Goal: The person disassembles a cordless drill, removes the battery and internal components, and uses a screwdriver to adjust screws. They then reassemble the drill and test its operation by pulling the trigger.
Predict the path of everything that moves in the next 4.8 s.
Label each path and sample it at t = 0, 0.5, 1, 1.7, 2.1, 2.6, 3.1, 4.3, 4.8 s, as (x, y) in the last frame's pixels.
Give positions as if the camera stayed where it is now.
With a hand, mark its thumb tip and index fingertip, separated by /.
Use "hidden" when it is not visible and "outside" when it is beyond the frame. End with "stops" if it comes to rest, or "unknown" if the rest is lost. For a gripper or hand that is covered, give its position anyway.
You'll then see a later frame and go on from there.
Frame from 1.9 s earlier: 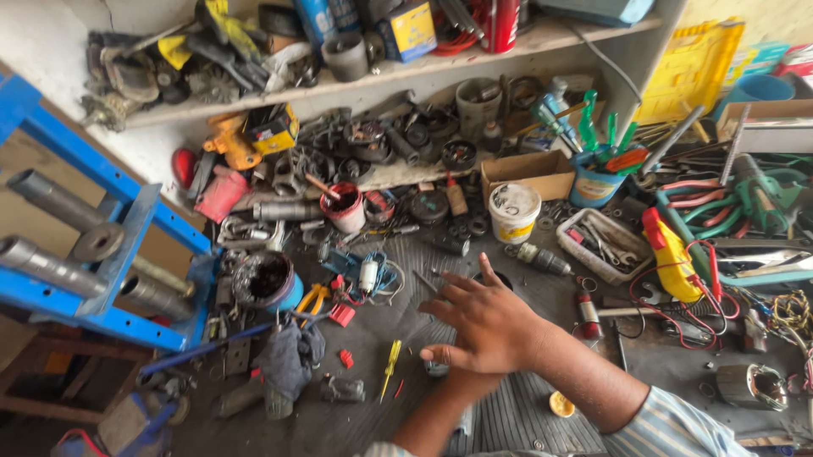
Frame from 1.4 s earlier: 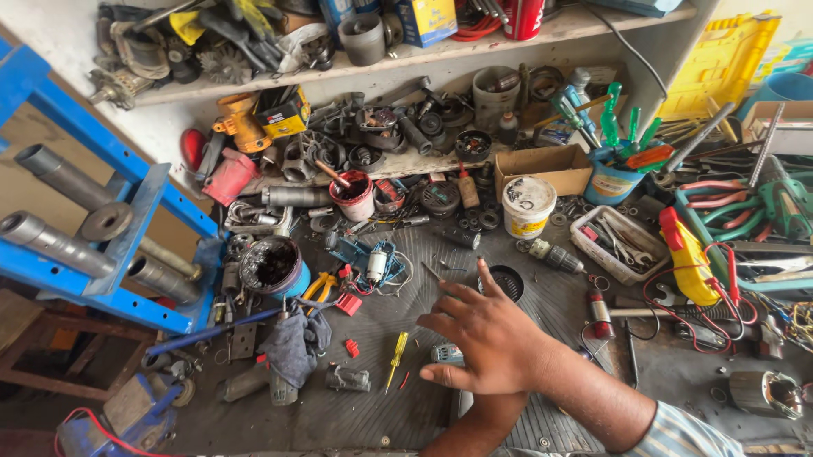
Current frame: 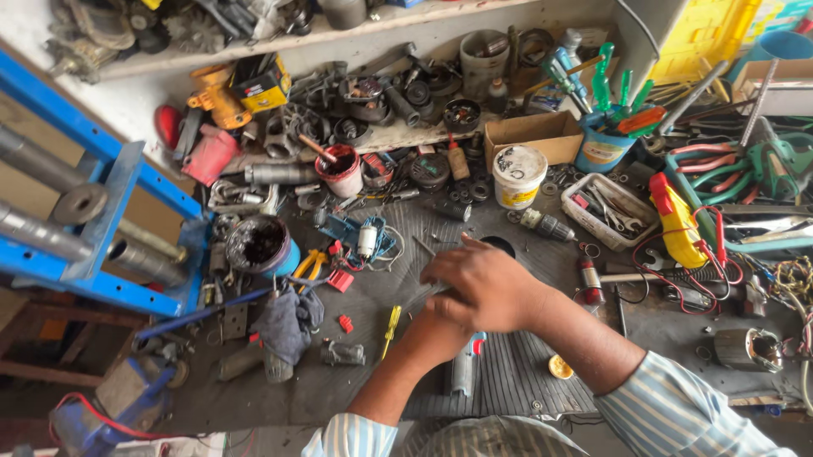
green-handled screwdriver: hidden (441, 268) (448, 259) (451, 275) (446, 267) (461, 273) (464, 251) (472, 242) (469, 245)
teal and grey cordless drill: (466, 355) (466, 355) (466, 355) (460, 348) (461, 343) (460, 342) (448, 305) (456, 299) (456, 299)
left hand: (476, 314)/(485, 292) (471, 292)/(475, 265) (466, 277)/(448, 239) (463, 284)/(450, 250) (448, 266)/(429, 231) (481, 261)/(470, 243) (472, 229)/(475, 204) (480, 214)/(472, 184) (471, 216)/(467, 202)
right hand: (435, 309)/(430, 278) (427, 283)/(422, 264) (484, 271)/(477, 260) (476, 307)/(466, 298) (474, 305)/(466, 296) (480, 343)/(471, 291) (472, 297)/(460, 254) (424, 190)/(426, 155) (414, 204)/(411, 165)

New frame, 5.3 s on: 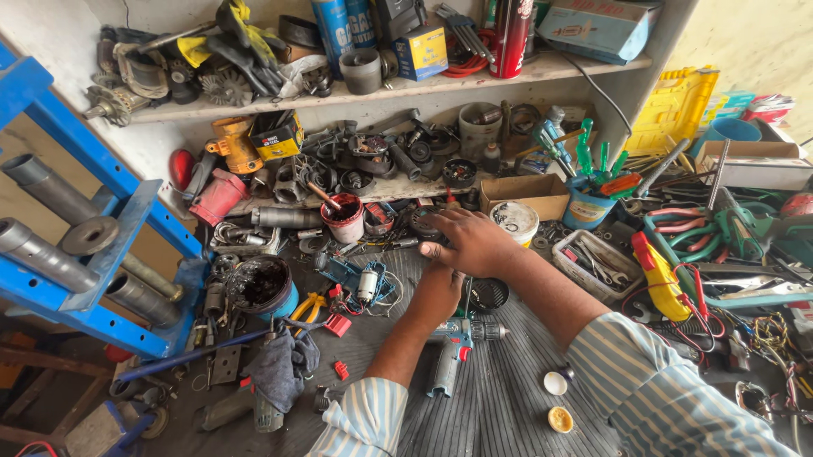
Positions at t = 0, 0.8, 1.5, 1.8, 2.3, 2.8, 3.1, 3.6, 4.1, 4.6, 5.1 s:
green-handled screwdriver: (467, 293) (467, 295) (466, 288) (468, 281) (459, 278) (467, 286) (456, 267) (462, 276) (458, 290) (453, 296) (463, 303)
teal and grey cordless drill: (453, 348) (453, 348) (453, 348) (453, 348) (453, 348) (443, 351) (437, 333) (456, 347) stops
left hand: (471, 265)/(467, 251) (466, 274)/(463, 262) (475, 293)/(464, 288) (469, 287)/(470, 279) (481, 248)/(470, 240) (480, 247)/(491, 250) (467, 253)/(470, 250) (473, 251)/(475, 251) (460, 258)/(463, 260) (455, 252)/(458, 260) (464, 246)/(469, 268)
right hand: (421, 252)/(423, 214) (427, 266)/(421, 231) (469, 267)/(467, 250) (471, 276)/(467, 245) (455, 284)/(461, 270) (440, 313)/(467, 278) (442, 322)/(464, 282) (411, 412)/(399, 387) (416, 414)/(406, 394) (415, 411)/(408, 396) (414, 412)/(402, 390)

